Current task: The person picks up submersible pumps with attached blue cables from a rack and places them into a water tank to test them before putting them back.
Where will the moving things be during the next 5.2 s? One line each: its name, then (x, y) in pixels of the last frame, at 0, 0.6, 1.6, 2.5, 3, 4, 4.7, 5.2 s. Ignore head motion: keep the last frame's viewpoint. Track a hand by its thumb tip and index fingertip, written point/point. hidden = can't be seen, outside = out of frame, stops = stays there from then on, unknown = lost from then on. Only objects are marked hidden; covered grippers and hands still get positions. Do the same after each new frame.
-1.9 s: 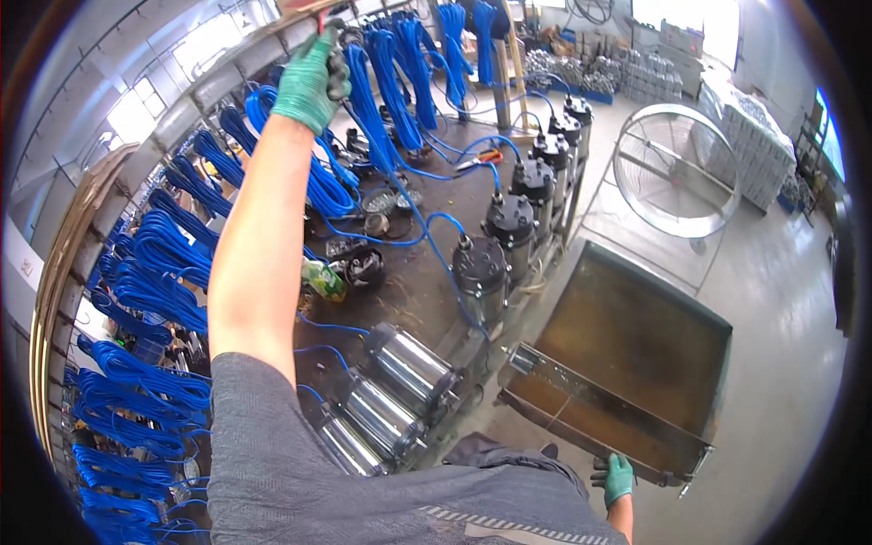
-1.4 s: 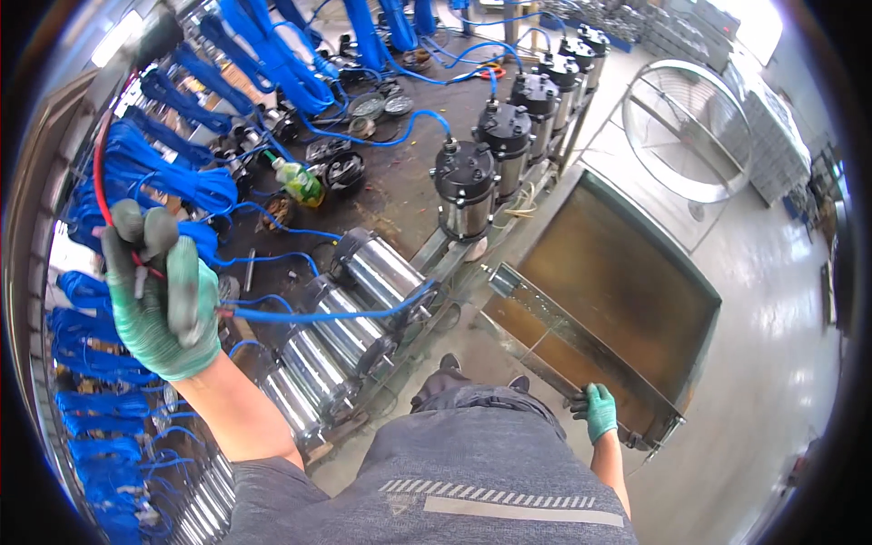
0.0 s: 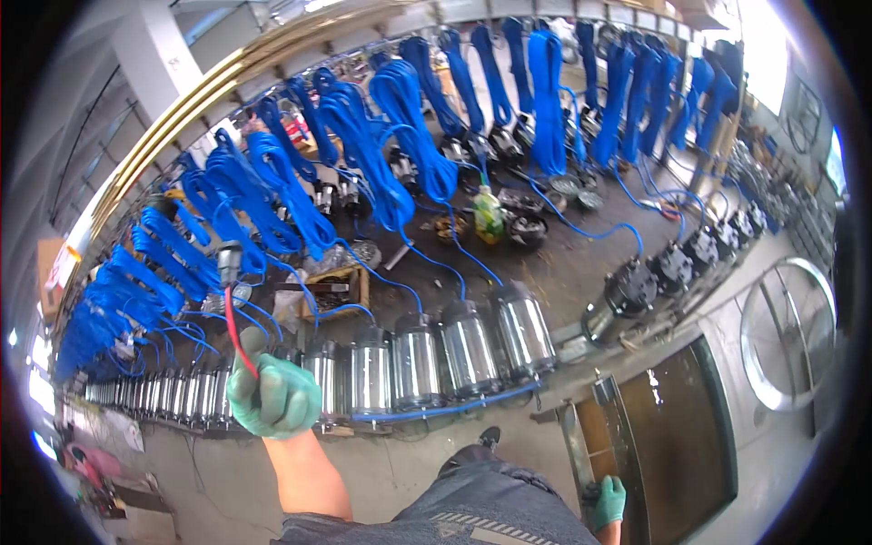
steel submersible pump with black cap: (620, 300) (620, 300) (620, 300) (620, 300) (620, 300) (618, 438) (628, 479) (614, 486)
red test lead with black connector: (230, 302) (277, 133) (314, 145) stops
left hand: (239, 373)/(262, 312) (290, 139)/(301, 133) (417, 307)/(456, 299) (411, 377)/(407, 367) (615, 241)/(619, 252) (670, 359)/(636, 390) (647, 411)/(631, 434) (556, 155)/(521, 128)
right hand: (607, 478)/(603, 482) (599, 461)/(596, 461) (598, 468)/(590, 471) (609, 494)/(602, 496) (605, 519)/(597, 519) (621, 472)/(604, 465) (633, 515)/(621, 507) (635, 520)/(625, 510)

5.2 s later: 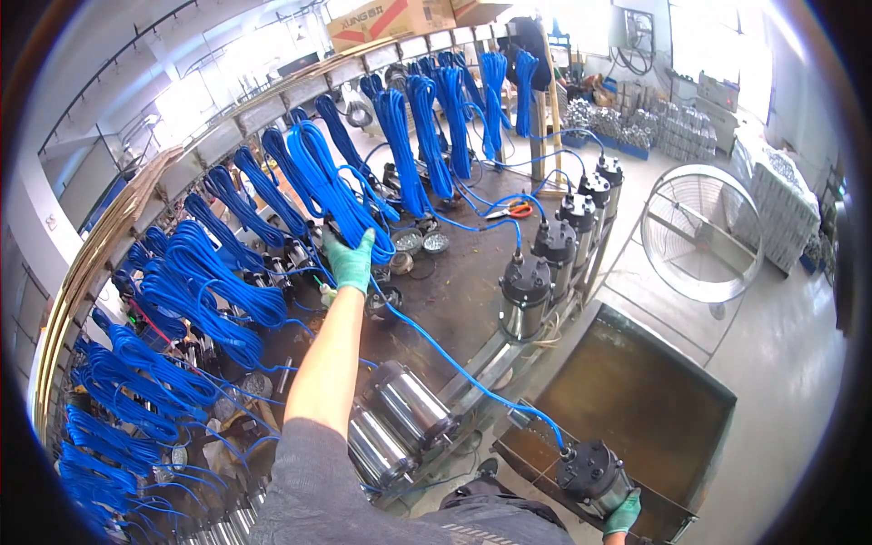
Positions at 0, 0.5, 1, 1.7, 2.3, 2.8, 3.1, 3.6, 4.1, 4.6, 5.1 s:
steel submersible pump with black cap: (594, 478) (594, 481) (591, 480) (580, 479) (579, 483) (573, 481) (565, 474) (554, 465) (554, 464) (539, 452) (529, 439)
coiled blue pump cable: (337, 193) (337, 186) (433, 299) (461, 341) stops
small metal shaft sleeve tool: hidden hidden hidden hidden (681, 527) (681, 527) (681, 527) (676, 529) (671, 522) (628, 519) (633, 512)
left hand: (369, 230)/(327, 220) (368, 219)/(350, 204) (439, 309)/(430, 301) (543, 439)/(533, 443) (521, 442)/(519, 431) (522, 481)/(514, 477) (514, 475)/(508, 472) (538, 452)/(531, 437) (544, 458)/(532, 440) (535, 452)/(523, 433) (537, 443)/(531, 434)
right hand: (640, 488)/(626, 484) (611, 505)/(632, 489) (637, 489)/(621, 489) (632, 490)/(622, 494) (630, 491)/(629, 500) (626, 492)/(627, 498) (624, 492)/(621, 501) (662, 537)/outside (657, 528)/(658, 533) (614, 520)/(618, 512) (613, 511)/(619, 502)

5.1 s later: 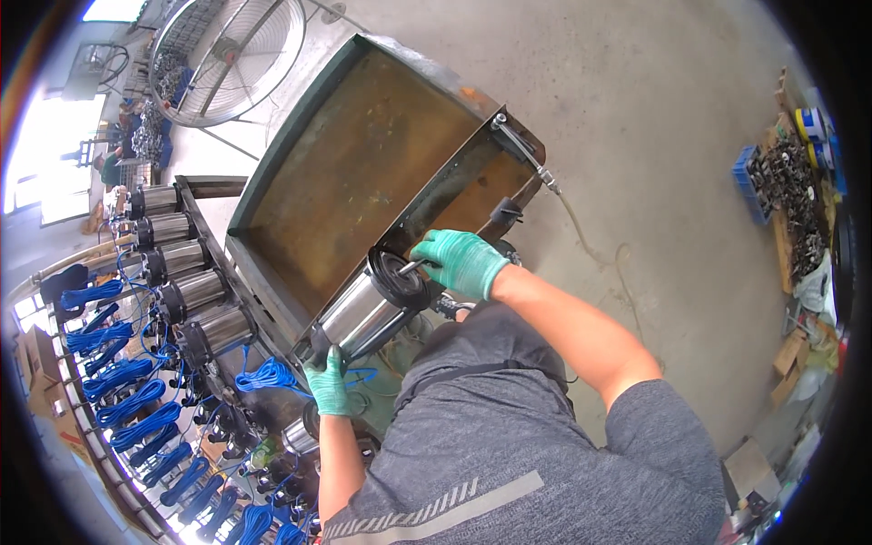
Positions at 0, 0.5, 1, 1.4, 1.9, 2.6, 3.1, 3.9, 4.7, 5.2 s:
steel submersible pump with black cap: (365, 308) (369, 307) (372, 305) (373, 304) (374, 306) (383, 300) (382, 299) (382, 295) stops
small metal shaft sleeve tool: (414, 266) (405, 265) (412, 255) (415, 253) (416, 253) (423, 251) (425, 247) stops
left hand: (333, 344)/(328, 343) (337, 342)/(330, 341) (341, 343)/(329, 346) (343, 341)/(329, 344) (349, 340)/(332, 342) (360, 330)/(339, 336) (364, 327)/(340, 335) (372, 325)/(340, 331) (379, 322)/(344, 328) (377, 321)/(344, 323)
right hand: (428, 268)/(419, 256) (422, 261)/(409, 254) (428, 242)/(424, 237) (419, 232)/(443, 247) (427, 233)/(443, 237) (430, 234)/(433, 227) (438, 239)/(440, 230) (429, 221)/(446, 230) (453, 234)/(454, 218) (437, 247)/(468, 223)

